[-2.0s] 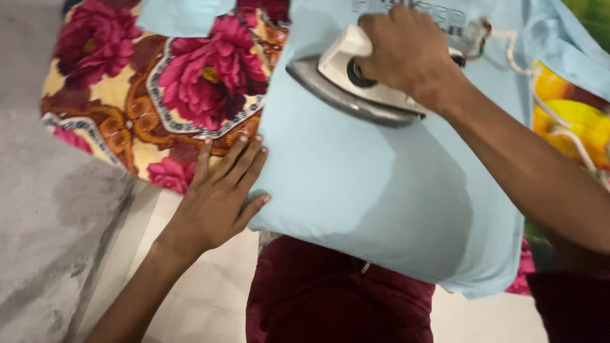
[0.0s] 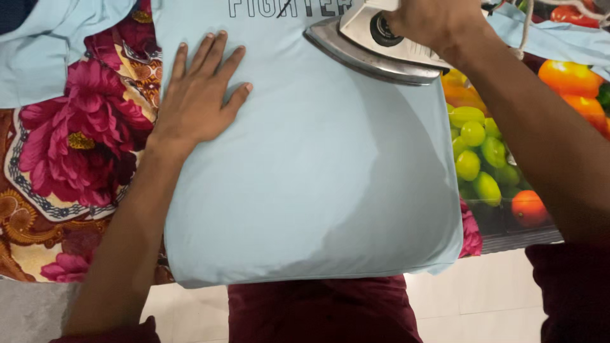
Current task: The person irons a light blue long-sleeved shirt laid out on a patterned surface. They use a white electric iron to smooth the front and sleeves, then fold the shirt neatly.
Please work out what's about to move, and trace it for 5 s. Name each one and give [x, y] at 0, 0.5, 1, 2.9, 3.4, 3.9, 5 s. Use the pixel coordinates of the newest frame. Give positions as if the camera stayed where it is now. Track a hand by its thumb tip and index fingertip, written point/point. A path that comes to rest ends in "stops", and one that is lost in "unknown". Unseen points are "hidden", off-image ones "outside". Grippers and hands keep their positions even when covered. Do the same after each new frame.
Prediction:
white electric iron: hidden [396, 158] [367, 39] outside outside outside outside
left hand: [247, 85]/[239, 47] [243, 84]/[236, 44] [239, 82]/[230, 41] [331, 140]/[337, 89] [328, 139]/[337, 86] [282, 94]/[270, 43] [286, 101]/[274, 48]

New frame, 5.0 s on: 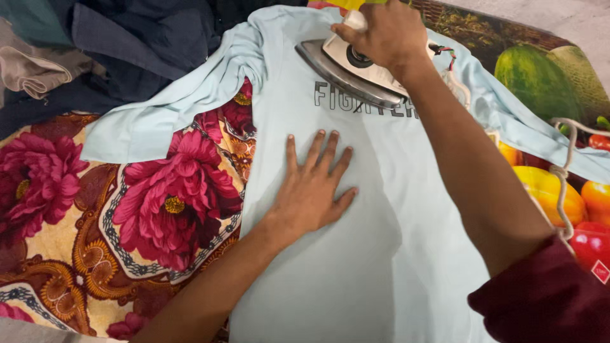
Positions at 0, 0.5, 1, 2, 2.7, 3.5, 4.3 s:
white electric iron: [362, 65] [355, 60] [347, 56] [342, 65] [343, 154] [320, 184] [313, 208]
left hand: [354, 190]/[348, 148] [350, 184]/[342, 144] [353, 185]/[346, 143] [355, 186]/[345, 145] [317, 295]/[302, 240] [360, 334]/[353, 278] outside/[234, 320]

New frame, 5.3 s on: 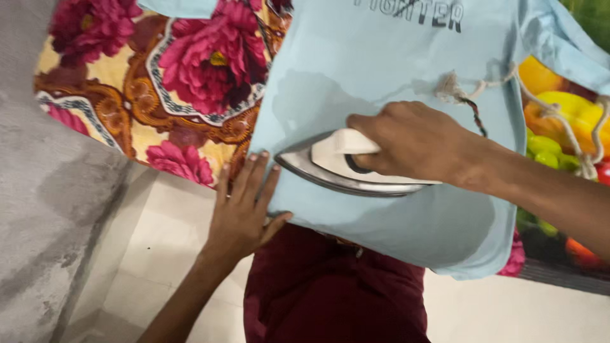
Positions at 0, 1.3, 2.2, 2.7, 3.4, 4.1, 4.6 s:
white electric iron: [357, 164] [565, 208] [559, 169] [584, 82] [580, 19] outside outside
left hand: [291, 214]/[275, 167] [476, 311]/[512, 264] [481, 83]/[489, 24] [482, 88]/[479, 42] [486, 80]/[496, 21] outside outside
right hand: [364, 162]/[361, 131] [575, 195]/[589, 162] [575, 147]/[581, 123] outside outside outside outside

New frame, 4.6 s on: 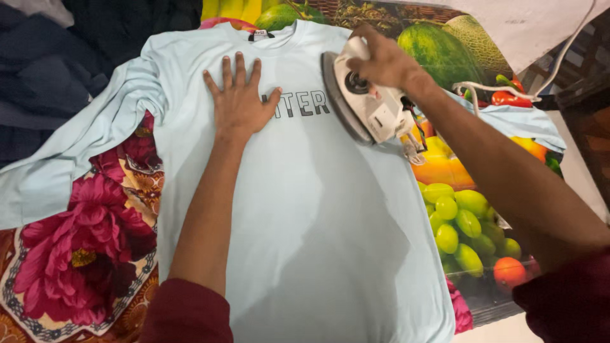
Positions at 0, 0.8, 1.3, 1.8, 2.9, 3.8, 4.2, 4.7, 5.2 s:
white electric iron: [364, 93] [358, 72] [367, 82] [361, 82] [355, 91] [395, 177] [357, 215] [313, 219] [308, 257]
left hand: [279, 90]/[256, 59] [278, 89]/[256, 58] [275, 88]/[254, 57] [229, 62]/[208, 32] [294, 167]/[281, 133] [291, 178]/[277, 144] [258, 195]/[245, 160] [238, 202]/[226, 173] [239, 204]/[225, 174]
right hand: [353, 65]/[356, 40] [349, 39]/[355, 10] [361, 54]/[368, 24] [356, 50]/[365, 25] [348, 62]/[355, 32] [386, 163]/[380, 140] [356, 209]/[344, 190] [316, 217]/[292, 190] [315, 255]/[295, 223]

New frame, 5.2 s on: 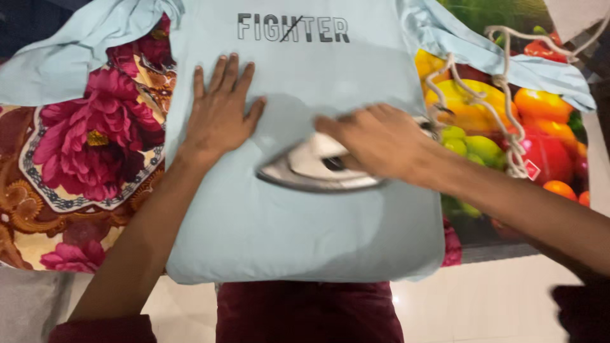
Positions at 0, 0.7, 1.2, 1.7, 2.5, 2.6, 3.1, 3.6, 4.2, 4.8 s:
white electric iron: [329, 164] [350, 209] [393, 223] [354, 212] [313, 208] [290, 200] [237, 232] [298, 194] [240, 202] [291, 186]
left hand: [261, 101]/[247, 66] [260, 103]/[247, 70] [261, 105]/[249, 71] [250, 107]/[238, 71] [194, 248]/[172, 197] [188, 253]/[164, 201] [147, 258]/[131, 212] [175, 243]/[146, 194] [175, 244]/[127, 190] [168, 245]/[144, 199]
right hand: [336, 163]/[321, 127] [362, 214]/[337, 177] [414, 235]/[387, 195] [384, 211]/[354, 178] [310, 205]/[318, 178] [285, 193]/[288, 162] [237, 241]/[202, 208] [302, 184]/[283, 142] [242, 200]/[217, 171] [289, 173]/[270, 138]

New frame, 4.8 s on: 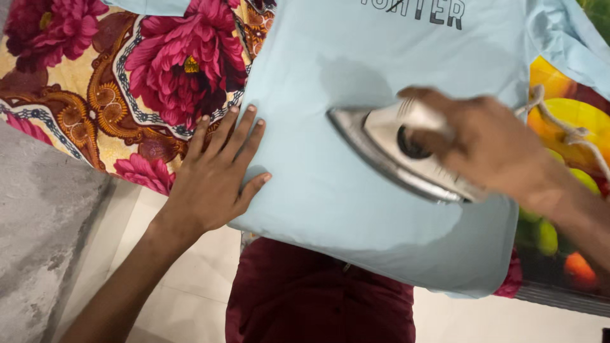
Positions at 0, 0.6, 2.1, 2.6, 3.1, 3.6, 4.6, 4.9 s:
white electric iron: [408, 152] [392, 191] [532, 223] [591, 182] [551, 107] [556, 56] outside outside
left hand: [267, 174]/[258, 122] [268, 173]/[260, 122] [375, 160]/[383, 105] [380, 156]/[388, 102] [444, 104]/[456, 54] [445, 109]/[458, 62] [455, 41]/outside [455, 42]/outside
right hand: [416, 137]/[402, 95] [410, 195]/[386, 152] [556, 228]/[546, 184] [602, 158]/outside [578, 86]/[599, 29] [579, 14]/outside outside outside

